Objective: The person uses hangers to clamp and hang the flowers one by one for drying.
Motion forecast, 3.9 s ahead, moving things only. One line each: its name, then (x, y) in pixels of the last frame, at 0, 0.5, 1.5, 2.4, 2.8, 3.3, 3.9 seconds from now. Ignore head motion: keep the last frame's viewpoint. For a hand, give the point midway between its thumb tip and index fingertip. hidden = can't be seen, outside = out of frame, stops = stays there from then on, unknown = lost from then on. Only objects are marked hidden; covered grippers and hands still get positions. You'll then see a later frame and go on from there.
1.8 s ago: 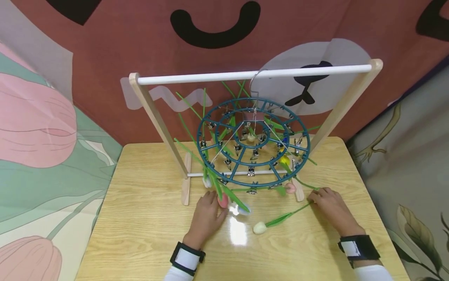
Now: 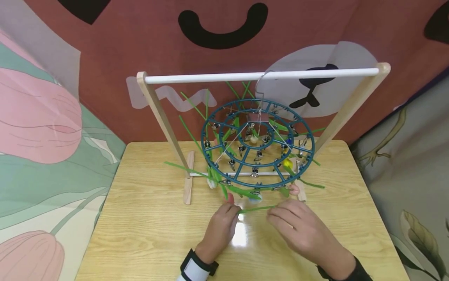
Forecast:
white tulip with green stem: (247, 210) (233, 209) (242, 211) (247, 206) stops
left hand: (242, 213) (236, 210) (249, 214) (254, 208) (253, 201) stops
right hand: (273, 218) (263, 204) (267, 184) (259, 194) (257, 199) (258, 201) (256, 196)

